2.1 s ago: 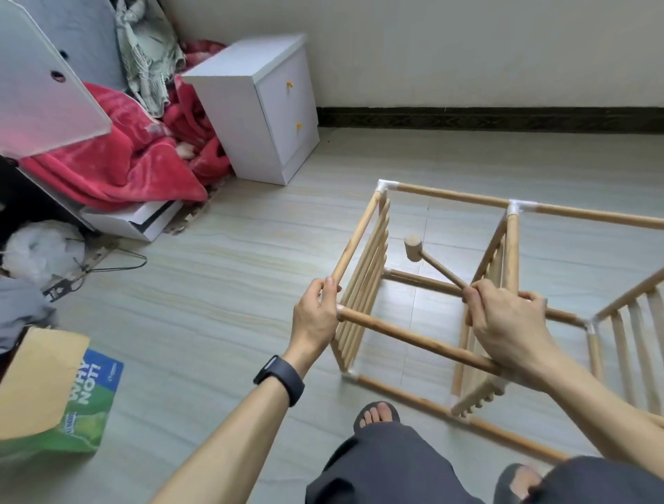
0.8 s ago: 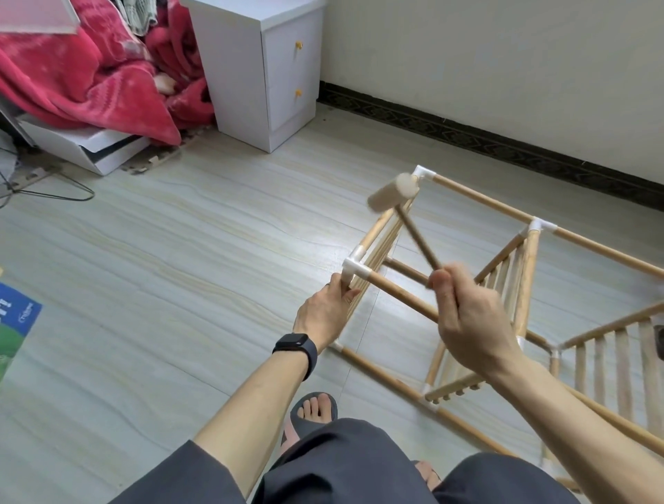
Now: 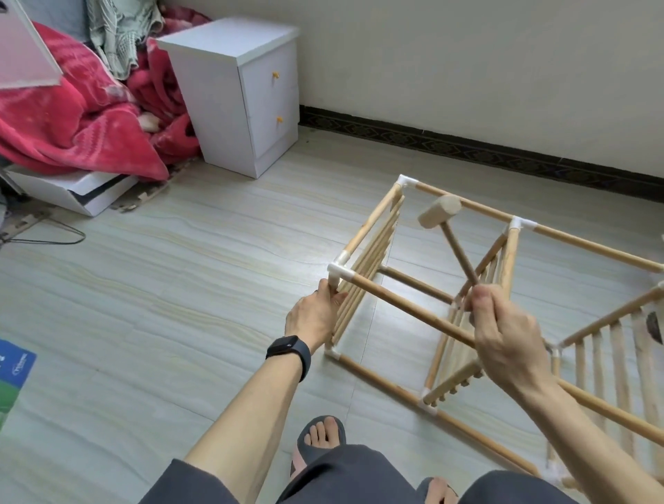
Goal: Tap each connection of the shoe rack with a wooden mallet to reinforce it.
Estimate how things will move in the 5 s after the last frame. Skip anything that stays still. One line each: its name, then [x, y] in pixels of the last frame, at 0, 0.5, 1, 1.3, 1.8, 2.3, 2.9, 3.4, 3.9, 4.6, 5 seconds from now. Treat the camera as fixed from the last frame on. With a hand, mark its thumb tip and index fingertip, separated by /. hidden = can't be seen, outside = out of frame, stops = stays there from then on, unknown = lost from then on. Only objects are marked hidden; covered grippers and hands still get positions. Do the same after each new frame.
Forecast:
wooden slatted shoe rack: [488, 312] [471, 294] [466, 284] [463, 287] [462, 287] [444, 291] [403, 312] [398, 305] [372, 275] [370, 255] [373, 255]
wooden mallet handle: [460, 254] [486, 261] [500, 325] [537, 290] [506, 307] [552, 296] [496, 321] [448, 221] [549, 292] [570, 352] [628, 322]
cylindrical wooden mallet head: [439, 211] [475, 219] [469, 289] [513, 239] [476, 269] [540, 253] [476, 285] [434, 196] [540, 254] [547, 305] [614, 266]
left hand: [342, 288]/[328, 295] [435, 292]/[422, 284] [434, 282]/[408, 278] [429, 282]/[406, 281] [427, 282]/[404, 280] [404, 286]/[380, 290] [424, 253]/[404, 260] [416, 252]/[402, 262] [388, 227]/[384, 215] [501, 292]/[474, 302] [488, 288]/[471, 305]
right hand: [478, 286]/[465, 312] [501, 289]/[486, 307] [523, 347]/[518, 379] [564, 328]/[550, 349] [536, 336]/[524, 362] [575, 328]/[552, 357] [518, 343]/[508, 379] [462, 230]/[458, 249] [557, 324]/[537, 342] [592, 390]/[575, 408] [657, 373]/[621, 388]

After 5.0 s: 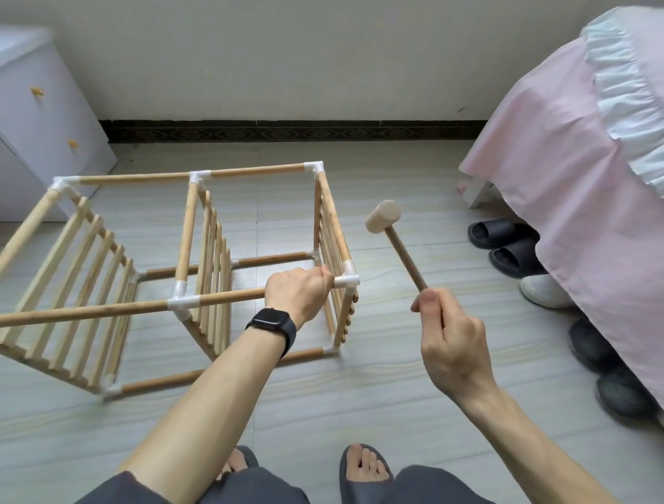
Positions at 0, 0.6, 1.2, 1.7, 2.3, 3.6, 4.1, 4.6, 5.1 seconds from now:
wooden slatted shoe rack: [197, 275] [199, 276] [193, 292] [197, 309] [200, 309] [296, 252] [342, 230] [318, 250] [305, 264]
wooden mallet handle: [406, 259] [400, 276] [403, 275] [388, 238] [384, 220] [416, 199] [372, 52] [323, 31] [270, 251]
cylindrical wooden mallet head: [383, 216] [381, 237] [385, 241] [365, 209] [361, 188] [414, 145] outside outside [175, 226]
left hand: [321, 264]/[314, 285] [323, 263]/[310, 292] [314, 324]/[298, 345] [356, 273]/[349, 269] [349, 276]/[348, 267] [336, 102]/[341, 107] [241, 91]/[246, 97] [177, 154]/[200, 164] [202, 256]/[219, 270]
right hand: [431, 293]/[418, 314] [413, 306]/[412, 330] [422, 297]/[415, 330] [405, 255]/[395, 269] [407, 242]/[405, 260] [419, 229]/[394, 250] [382, 66]/[374, 107] [349, 65]/[355, 97] [312, 268]/[314, 301]

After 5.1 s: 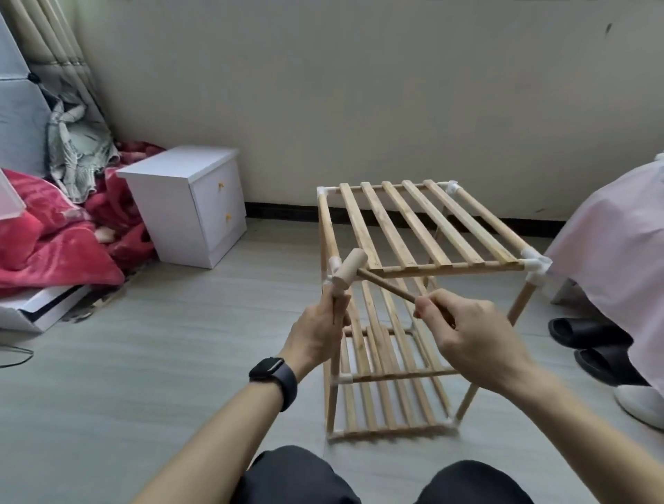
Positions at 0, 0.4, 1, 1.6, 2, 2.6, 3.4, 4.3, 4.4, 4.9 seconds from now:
wooden slatted shoe rack: [405, 307] [402, 310] [399, 310] [396, 310] [396, 307] [382, 308] [373, 299] [387, 289] [389, 292] [384, 298]
wooden mallet handle: [394, 289] [419, 228] [391, 260] [377, 266] [384, 238] [365, 187] [375, 199] [570, 287] [563, 281] [569, 273]
cylindrical wooden mallet head: [349, 269] [384, 182] [354, 228] [333, 247] [341, 205] [349, 263] [346, 256] [547, 245] [532, 241] [528, 238]
left hand: [346, 291]/[347, 304] [349, 291]/[349, 304] [348, 290]/[348, 299] [345, 290]/[344, 300] [346, 290]/[346, 297] [344, 291]/[344, 292] [315, 278]/[318, 286] [453, 272]/[449, 246] [449, 272]/[450, 245] [436, 272]/[450, 244]
right hand: [418, 301]/[416, 322] [427, 267]/[417, 288] [414, 285]/[411, 295] [400, 278]/[398, 290] [405, 258]/[399, 247] [353, 130]/[351, 156] [383, 148]/[367, 180] [578, 314]/[572, 292] [581, 310]/[574, 285] [596, 294]/[579, 285]

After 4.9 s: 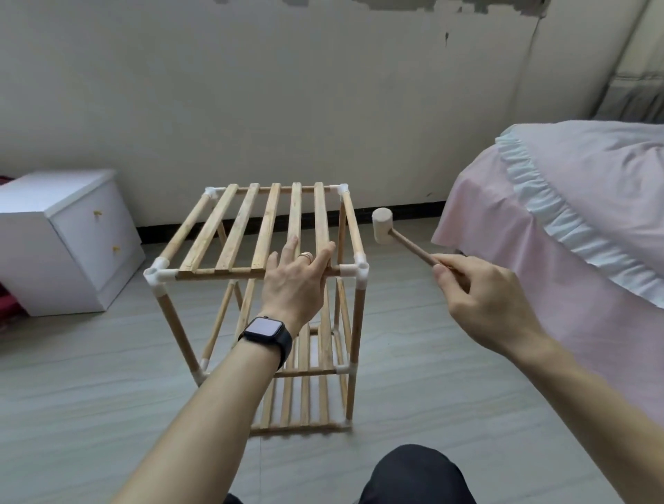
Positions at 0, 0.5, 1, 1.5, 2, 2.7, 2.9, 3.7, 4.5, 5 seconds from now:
wooden slatted shoe rack: [275, 307] [274, 307] [274, 304] [273, 305] [274, 298] [270, 302] [269, 304] [226, 300] [227, 309] [222, 309]
wooden mallet handle: [418, 250] [427, 196] [399, 262] [391, 224] [384, 190] [368, 200] [398, 193] [374, 248] [355, 245] [347, 232]
cylindrical wooden mallet head: [383, 225] [394, 150] [361, 238] [347, 226] [361, 257] [350, 260] [362, 233] [355, 236] [325, 213] [308, 216]
left hand: [320, 270]/[328, 241] [314, 269]/[328, 237] [317, 272]/[328, 240] [328, 269]/[328, 250] [328, 248]/[326, 227] [333, 252]/[329, 231] [331, 257]/[323, 232] [296, 237]/[279, 263] [279, 245]/[274, 227] [279, 246]/[272, 226]
right hand: [438, 265]/[428, 259] [453, 223]/[436, 211] [421, 270]/[410, 270] [401, 225]/[390, 220] [383, 148]/[373, 179] [354, 182]/[360, 212] [396, 164]/[386, 201] [384, 247]/[370, 251] [369, 264]/[366, 253] [365, 236]/[361, 246]

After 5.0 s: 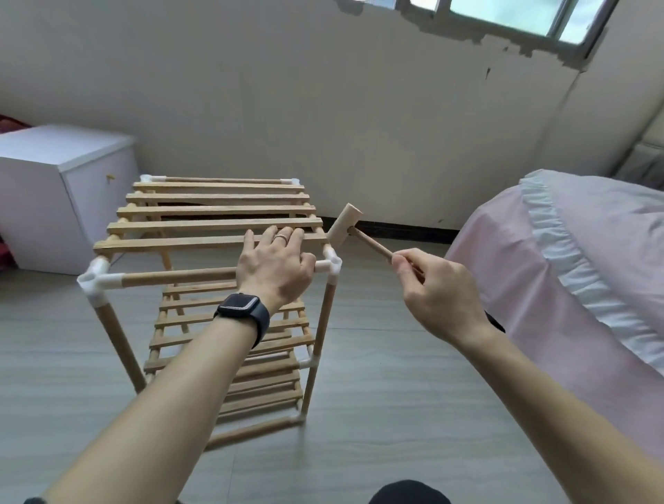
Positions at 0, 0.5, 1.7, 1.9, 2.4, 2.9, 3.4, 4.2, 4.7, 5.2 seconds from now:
wooden slatted shoe rack: [228, 301] [227, 303] [227, 301] [226, 300] [219, 291] [228, 295] stops
wooden mallet handle: [381, 249] [372, 252] [383, 251] [374, 252] [367, 284] [455, 381] [450, 361] [416, 354] [435, 313] [423, 285]
cylindrical wooden mallet head: [343, 225] [334, 235] [457, 374] [457, 374] [457, 374] [457, 374] [457, 374] [384, 405] [379, 295] [367, 244]
left hand: [305, 249]/[299, 227] [303, 250]/[298, 226] [302, 250]/[299, 229] [302, 251]/[299, 231] [304, 243]/[305, 225] [418, 358]/[426, 342] [382, 396]/[385, 375] [404, 355]/[407, 381] [409, 274]/[407, 299] [405, 234]/[395, 263]
right hand: [400, 257]/[392, 266] [390, 252]/[385, 269] [397, 267]/[388, 276] [390, 264]/[376, 262] [380, 299]/[369, 291] [464, 401]/[462, 391] [458, 379]/[452, 361] [410, 359]/[406, 366] [446, 324]/[436, 320] [435, 301]/[422, 301]

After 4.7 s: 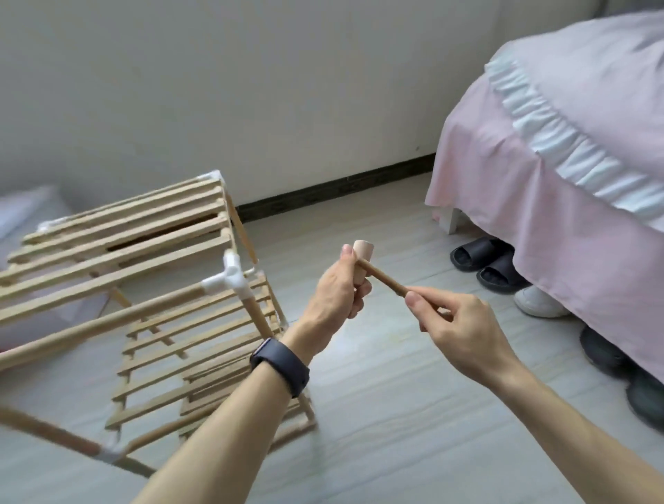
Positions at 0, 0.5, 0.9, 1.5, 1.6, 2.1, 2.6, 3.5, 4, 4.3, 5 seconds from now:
wooden slatted shoe rack: [166, 322] [166, 322] [166, 322] [152, 333] [144, 337] [131, 348] [86, 363] [139, 350] [134, 351] [130, 358] [133, 350]
wooden mallet handle: [392, 284] [329, 278] [315, 212] [173, 126] [172, 175] [182, 182] [269, 222] [264, 170] [253, 248] [271, 219] [258, 180]
cylindrical wooden mallet head: [360, 260] [313, 215] [281, 230] [254, 224] [264, 251] [259, 255] [234, 255] [233, 111] [214, 217] [233, 182] [229, 169]
left hand: [350, 244]/[361, 274] [269, 216]/[286, 258] [200, 206]/[219, 258] [177, 254]/[165, 221] [174, 256]/[164, 222] [164, 271]/[159, 230] [187, 243]/[207, 253] [183, 262]/[184, 229] [185, 268]/[186, 234] [161, 287]/[184, 261] [212, 255]/[200, 228]
right hand: [410, 293]/[397, 293] [352, 295]/[335, 300] [321, 155]/[302, 175] [144, 88]/[151, 139] [142, 119]/[154, 171] [157, 131]/[167, 182] [276, 164]/[258, 208] [308, 206]/[304, 221] [298, 267]/[296, 279] [305, 240]/[299, 263] [276, 183]/[282, 197]

